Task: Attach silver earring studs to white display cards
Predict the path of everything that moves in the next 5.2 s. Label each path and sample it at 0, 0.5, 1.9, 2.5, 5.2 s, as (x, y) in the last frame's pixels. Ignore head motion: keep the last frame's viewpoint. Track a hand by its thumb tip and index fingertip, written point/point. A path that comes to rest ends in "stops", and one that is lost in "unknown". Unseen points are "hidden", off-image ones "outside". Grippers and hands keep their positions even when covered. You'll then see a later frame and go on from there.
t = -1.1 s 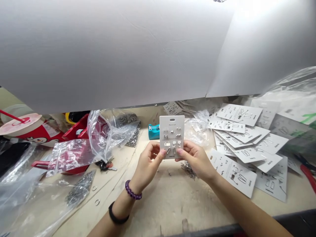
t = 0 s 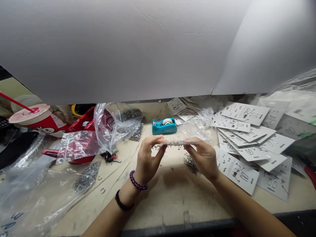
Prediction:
white earring display card: (177, 143) (189, 109) (180, 103) stops
white earring display card: (236, 170) (236, 170) (236, 170) (226, 166) (238, 169)
right hand: (185, 147)/(183, 141) (195, 112)/(194, 112) (251, 186)/(244, 180) (246, 181)/(243, 177) (257, 189)/(252, 179)

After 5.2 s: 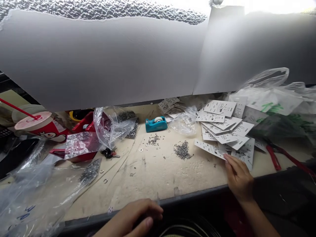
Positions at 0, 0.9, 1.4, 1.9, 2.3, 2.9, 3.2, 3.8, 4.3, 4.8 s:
white earring display card: (212, 149) (156, 126) (158, 129) (162, 130) (165, 127) (163, 129) (163, 130) (164, 129) (165, 129) (127, 115)
left hand: (155, 220)/(164, 215) (158, 131)/(159, 132) (159, 135)/(161, 133) (164, 140)/(166, 138) (162, 138)/(162, 135) (163, 138)/(161, 135) (161, 138)/(161, 135) (164, 142)/(163, 135) (163, 139)/(162, 135) (134, 124)/(132, 118)
right hand: (226, 162)/(223, 156) (172, 139)/(168, 134) (172, 134)/(168, 129) (164, 139)/(164, 129) (169, 135)/(167, 127) (169, 137)/(167, 128) (168, 138)/(167, 129) (169, 136)/(168, 128) (169, 136)/(168, 129) (170, 131)/(166, 127)

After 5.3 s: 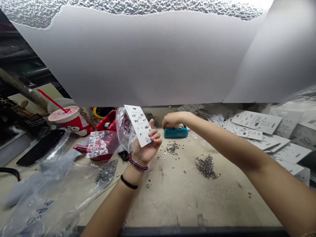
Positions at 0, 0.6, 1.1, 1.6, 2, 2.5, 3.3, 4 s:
white earring display card: (139, 125) (139, 125) (141, 125) (142, 125) (145, 126) (141, 126) (179, 147) (196, 146)
strip of clear tape: hidden hidden hidden (161, 125) (158, 126) (154, 118) (193, 143) hidden
left hand: (148, 128)/(153, 121) (148, 129)/(152, 121) (150, 130)/(153, 123) (151, 130)/(153, 123) (154, 133)/(156, 125) (150, 130)/(154, 122) (188, 158)/(194, 158) (193, 154)/(187, 142)
right hand: (167, 128)/(163, 131) (168, 128)/(171, 129) (166, 127)/(166, 128) (162, 128)/(161, 128) (160, 129)/(159, 129) (156, 117)/(156, 119) (200, 148)/(200, 150) (212, 134)/(209, 134)

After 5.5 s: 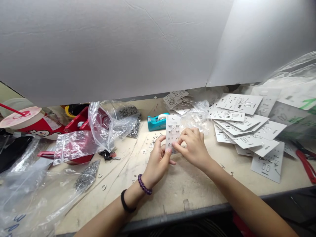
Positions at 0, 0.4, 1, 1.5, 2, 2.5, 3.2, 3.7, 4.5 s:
white earring display card: (173, 133) (168, 129) (163, 132) (163, 133) (164, 132) (166, 132) (167, 150) stops
strip of clear tape: hidden hidden hidden hidden hidden hidden hidden (152, 116) (145, 119)
left hand: (175, 148)/(169, 136) (169, 142)/(161, 132) (165, 140)/(158, 136) (165, 140)/(157, 137) (168, 141)/(160, 135) (167, 141)/(164, 135) (154, 115)/(152, 118) (153, 118)/(147, 121) (143, 120)/(141, 121)
right hand: (173, 143)/(178, 147) (177, 137)/(182, 145) (169, 148)/(174, 156) (168, 149)/(172, 157) (168, 147)/(172, 156) (170, 146)/(174, 154) (161, 127)/(159, 113) stops

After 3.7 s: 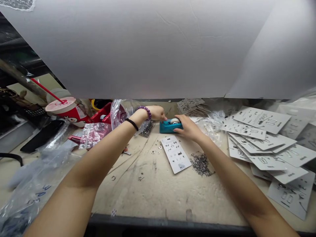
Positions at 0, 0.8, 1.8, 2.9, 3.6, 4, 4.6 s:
white earring display card: (175, 154) (175, 154) (175, 154) (180, 144) stops
strip of clear tape: (165, 118) (158, 120) (175, 141) (178, 143) stops
left hand: (167, 120)/(160, 122) (156, 121)/(154, 122) (169, 138)/(167, 137) (176, 141)/(175, 143) stops
right hand: (174, 129)/(173, 117) (173, 130)/(173, 118) (183, 145)/(182, 147) (183, 144)/(183, 146) (181, 145)/(183, 145) (182, 144)/(183, 146) (181, 144)/(182, 148)

